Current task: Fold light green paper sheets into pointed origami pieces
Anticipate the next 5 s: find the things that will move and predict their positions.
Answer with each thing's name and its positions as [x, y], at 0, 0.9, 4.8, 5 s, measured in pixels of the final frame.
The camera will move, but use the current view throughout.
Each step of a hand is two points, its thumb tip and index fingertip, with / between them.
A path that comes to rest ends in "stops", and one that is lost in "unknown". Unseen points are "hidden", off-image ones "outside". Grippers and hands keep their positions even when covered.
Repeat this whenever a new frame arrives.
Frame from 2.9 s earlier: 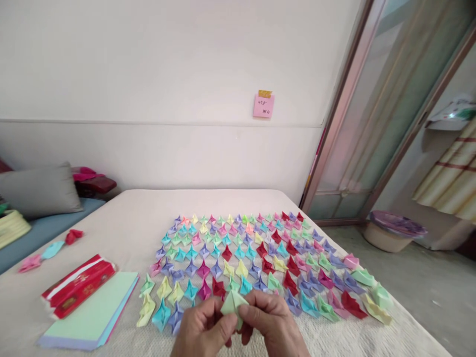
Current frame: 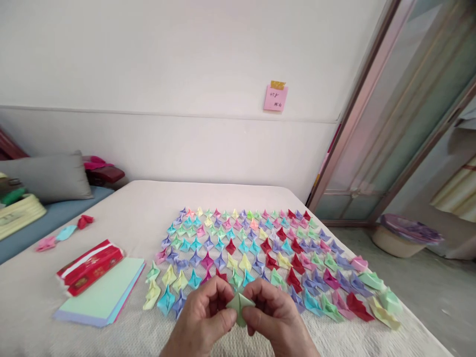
left hand: [237, 311]/[233, 309] [236, 301]/[231, 307] [238, 295]/[230, 284] [235, 293]/[227, 282]
right hand: [238, 309]/[243, 307] [233, 300]/[239, 307] [252, 295]/[254, 298] [252, 296]/[253, 297]

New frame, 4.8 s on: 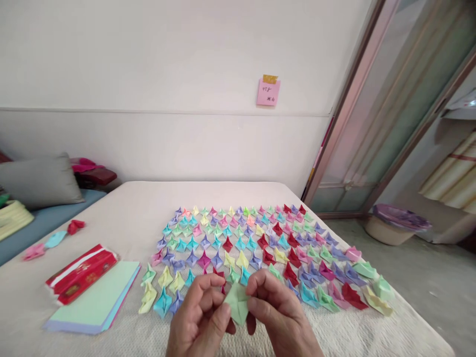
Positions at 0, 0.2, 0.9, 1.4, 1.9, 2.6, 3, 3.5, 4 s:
light green origami piece: [237, 302] [236, 302] [235, 293] [236, 297] [238, 297] [247, 323] [241, 304] [237, 305] [236, 308]
left hand: [231, 296]/[225, 284] [228, 294]/[222, 282] [244, 304]/[241, 308] [242, 307]/[239, 320] [241, 307]/[233, 327] [242, 320]/[245, 339] [239, 303]/[238, 304] [237, 303]/[233, 304] [240, 304]/[230, 307]
right hand: [247, 295]/[249, 297] [246, 295]/[248, 296] [245, 293]/[246, 290] [247, 298]/[244, 292] [241, 302]/[250, 298] [243, 322]/[242, 313] [239, 314]/[243, 317] [239, 312]/[237, 305] [235, 308]/[238, 305]

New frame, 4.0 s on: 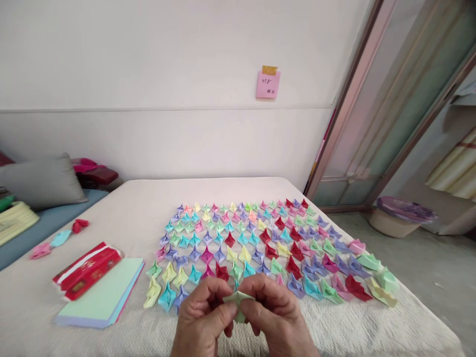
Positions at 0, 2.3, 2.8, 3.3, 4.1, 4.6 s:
light green origami piece: [238, 301] [242, 319] [236, 305] [241, 308] [238, 289] [240, 298]
right hand: [237, 302]/[239, 299] [245, 317]/[250, 337] [246, 304]/[260, 329] [245, 295]/[256, 313] [248, 278]/[248, 294] [250, 294]/[243, 302]

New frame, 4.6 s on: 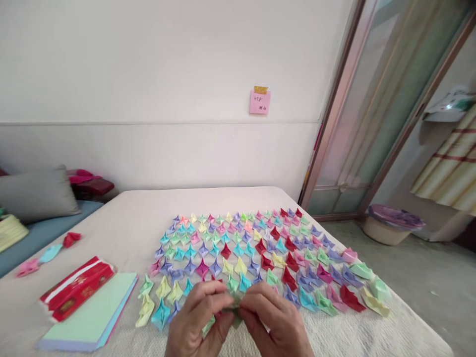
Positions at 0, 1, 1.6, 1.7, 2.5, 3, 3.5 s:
light green origami piece: [234, 310] [235, 304] [234, 303] [233, 298] [230, 304] [233, 300] [234, 297]
left hand: [227, 313]/[234, 304] [217, 298]/[216, 306] [215, 288]/[211, 272] [219, 292]/[211, 269] unknown
right hand: [244, 306]/[238, 315] [256, 307]/[254, 325] [255, 297]/[256, 316] [254, 295]/[254, 314] [251, 301]/[244, 312] [253, 299]/[244, 288] [252, 292]/[248, 298]

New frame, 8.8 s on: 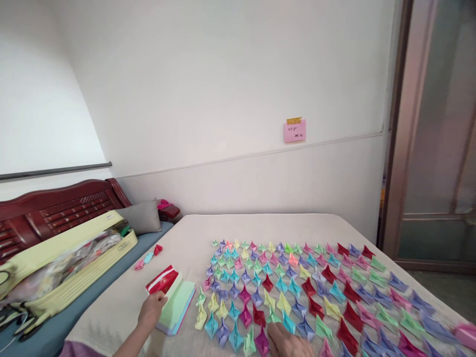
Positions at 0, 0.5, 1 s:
light green paper sheet: [173, 302] [223, 291] [256, 311]
left hand: [171, 291]/[170, 287] [215, 274]/[209, 281] [236, 288]/[233, 293]

